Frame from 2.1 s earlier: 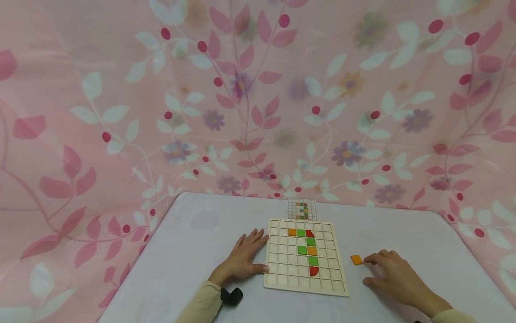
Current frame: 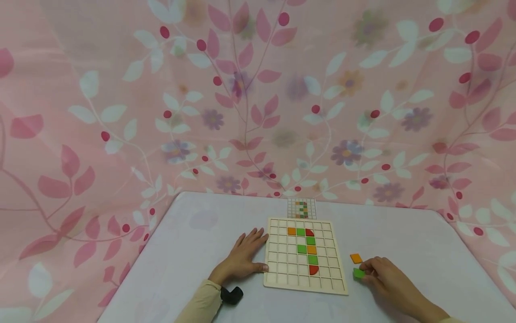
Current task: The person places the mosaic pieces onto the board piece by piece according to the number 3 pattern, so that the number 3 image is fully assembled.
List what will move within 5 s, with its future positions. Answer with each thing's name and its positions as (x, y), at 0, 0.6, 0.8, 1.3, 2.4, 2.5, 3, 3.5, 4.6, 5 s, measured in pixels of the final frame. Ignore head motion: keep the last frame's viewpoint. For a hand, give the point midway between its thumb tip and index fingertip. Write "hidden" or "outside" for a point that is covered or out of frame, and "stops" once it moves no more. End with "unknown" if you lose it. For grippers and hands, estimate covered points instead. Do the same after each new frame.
green square mosaic tile: (359, 274) (333, 267) (327, 267) (313, 266) (303, 269) stops
right hand: (361, 277) (335, 270) (329, 270) (314, 270) (303, 273) (303, 273) (303, 272) (317, 257) (358, 263) (358, 265)

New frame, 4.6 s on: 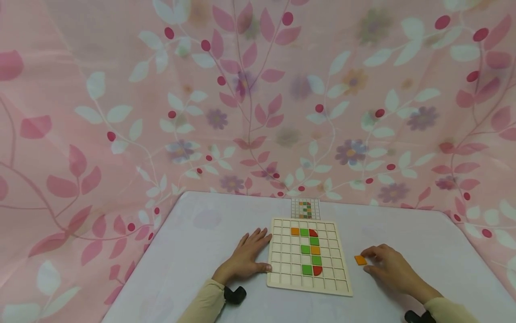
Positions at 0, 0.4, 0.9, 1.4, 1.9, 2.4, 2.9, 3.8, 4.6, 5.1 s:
orange square mosaic tile: (360, 260) (360, 261) (358, 259) (346, 257) (332, 258) (318, 261) (303, 264) (296, 269) stops
right hand: (362, 264) (363, 266) (362, 263) (350, 261) (335, 261) (320, 264) (305, 268) (296, 273) stops

